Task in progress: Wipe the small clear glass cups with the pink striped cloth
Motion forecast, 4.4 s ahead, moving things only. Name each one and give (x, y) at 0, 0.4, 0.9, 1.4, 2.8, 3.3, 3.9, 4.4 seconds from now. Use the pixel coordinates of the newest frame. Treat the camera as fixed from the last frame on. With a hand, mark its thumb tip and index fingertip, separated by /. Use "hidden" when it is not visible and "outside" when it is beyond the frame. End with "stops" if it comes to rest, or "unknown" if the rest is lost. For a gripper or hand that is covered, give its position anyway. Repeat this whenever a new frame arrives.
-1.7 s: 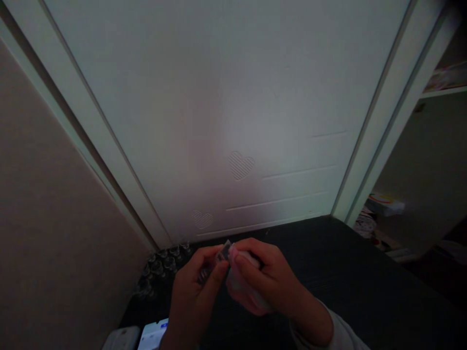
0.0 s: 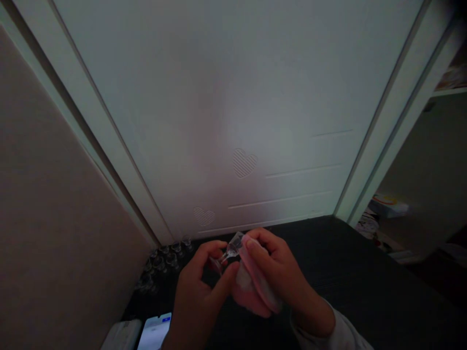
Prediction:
small clear stemmed glass cup: (231, 251) (230, 252) (230, 255) (228, 255) (220, 256) (223, 256) (225, 251) (222, 254)
pink striped cloth: (254, 284) (254, 289) (256, 295) (254, 292) (237, 248) (236, 248) (251, 288) (247, 293)
left hand: (233, 261)/(230, 251) (227, 259)/(229, 251) (228, 254)/(231, 253) (225, 261)/(227, 253) (219, 261)/(214, 261) (221, 253)/(219, 266) (223, 258)/(226, 250) (216, 261)/(224, 256)
right hand: (244, 241)/(241, 253) (241, 241)/(241, 254) (237, 241)/(243, 257) (239, 245)/(237, 259) (233, 264)/(222, 270) (234, 260)/(225, 270) (238, 242)/(229, 252) (236, 244)/(223, 256)

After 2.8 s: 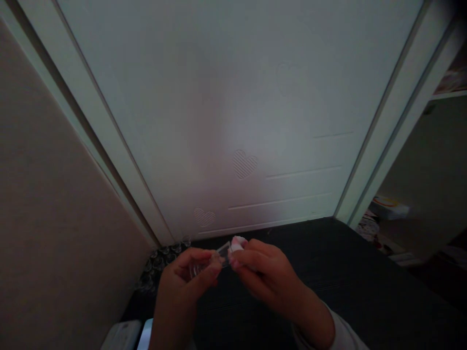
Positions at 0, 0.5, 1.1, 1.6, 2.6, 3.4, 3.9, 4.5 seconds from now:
small clear stemmed glass cup: (220, 257) (223, 256) (225, 251) (222, 255) (223, 257) (225, 250) stops
pink striped cloth: (237, 249) (236, 248) (251, 288) (246, 293) (245, 293) (246, 281) (251, 290) (251, 289)
left hand: (219, 261)/(214, 261) (221, 254)/(219, 266) (223, 258)/(226, 250) (216, 261)/(224, 256) (224, 264)/(222, 255) (230, 256)/(223, 249) (219, 265)/(222, 250) (213, 253)/(211, 248)
right hand: (233, 265)/(222, 270) (234, 261)/(225, 270) (238, 243)/(229, 253) (236, 244)/(223, 256) (239, 255)/(230, 265) (238, 251)/(234, 260) (234, 239)/(238, 251) (238, 242)/(235, 255)

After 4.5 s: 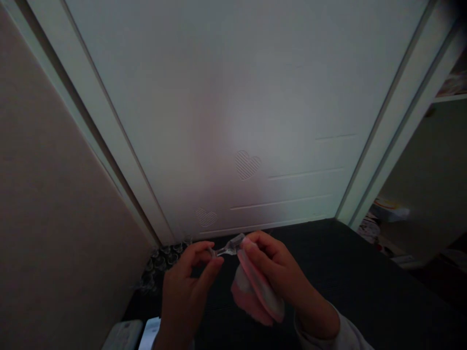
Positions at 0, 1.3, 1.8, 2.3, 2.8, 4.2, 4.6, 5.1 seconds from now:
left hand: (217, 252)/(215, 248) (225, 258)/(231, 247) (220, 253)/(217, 244) (209, 239)/(216, 270) (209, 240)/(218, 251) (220, 245)/(220, 267) (214, 236)/(222, 269) (224, 258)/(223, 240)
right hand: (243, 241)/(239, 255) (246, 235)/(247, 246) (248, 239)/(245, 254) (243, 250)/(238, 260) (242, 243)/(241, 257) (244, 239)/(243, 254) (244, 244)/(243, 257) (245, 236)/(247, 250)

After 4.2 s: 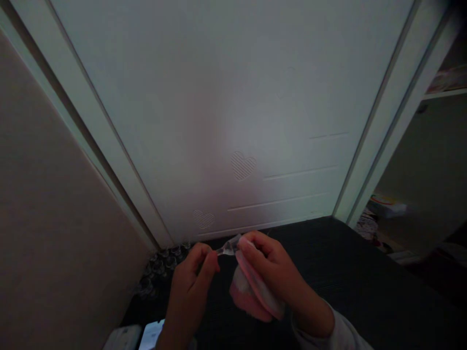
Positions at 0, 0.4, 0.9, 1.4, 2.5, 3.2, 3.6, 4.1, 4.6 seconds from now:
left hand: (214, 248)/(215, 270) (208, 239)/(217, 272) (220, 260)/(219, 242) (220, 259)/(219, 247) (212, 241)/(220, 252) (219, 262)/(218, 246) (220, 257)/(219, 251) (211, 244)/(216, 273) (219, 260)/(214, 238)

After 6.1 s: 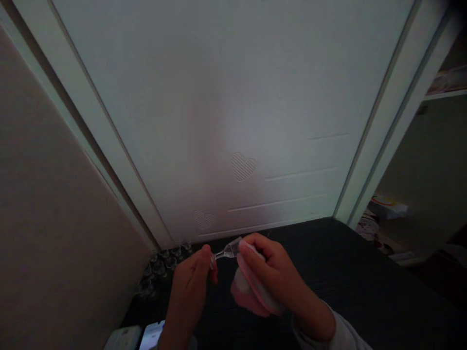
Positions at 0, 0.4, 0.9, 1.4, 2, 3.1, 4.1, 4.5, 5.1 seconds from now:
left hand: (211, 240)/(217, 275) (219, 260)/(214, 239) (222, 263)/(220, 248) (220, 252)/(222, 270) (214, 242)/(222, 279) (217, 254)/(221, 276) (220, 261)/(222, 249) (219, 260)/(219, 247) (221, 260)/(215, 250)
right hand: (239, 245)/(238, 259) (243, 240)/(245, 254) (244, 240)/(241, 251) (244, 242)/(241, 253) (243, 245)/(239, 257) (243, 241)/(236, 249) stops

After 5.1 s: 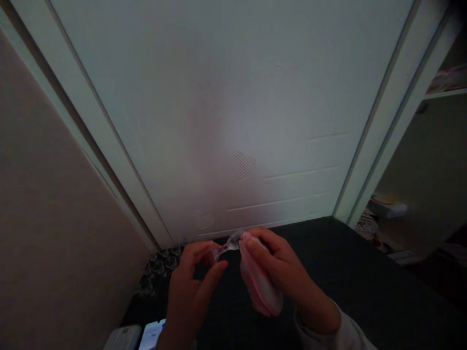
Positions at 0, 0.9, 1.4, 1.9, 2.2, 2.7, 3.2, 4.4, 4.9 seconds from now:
left hand: (221, 257)/(215, 248) (214, 241)/(219, 257) (223, 260)/(218, 243) (219, 256)/(218, 253) (216, 247)/(219, 268) (213, 242)/(218, 243) (223, 257)/(219, 242) (222, 252)/(220, 243) (211, 241)/(220, 267)
right hand: (243, 239)/(236, 244) (244, 240)/(241, 249) (248, 235)/(245, 244) (246, 237)/(242, 247) (245, 241)/(242, 250) (246, 236)/(245, 248) (247, 233)/(245, 245) (248, 236)/(243, 243) (245, 242)/(241, 248)

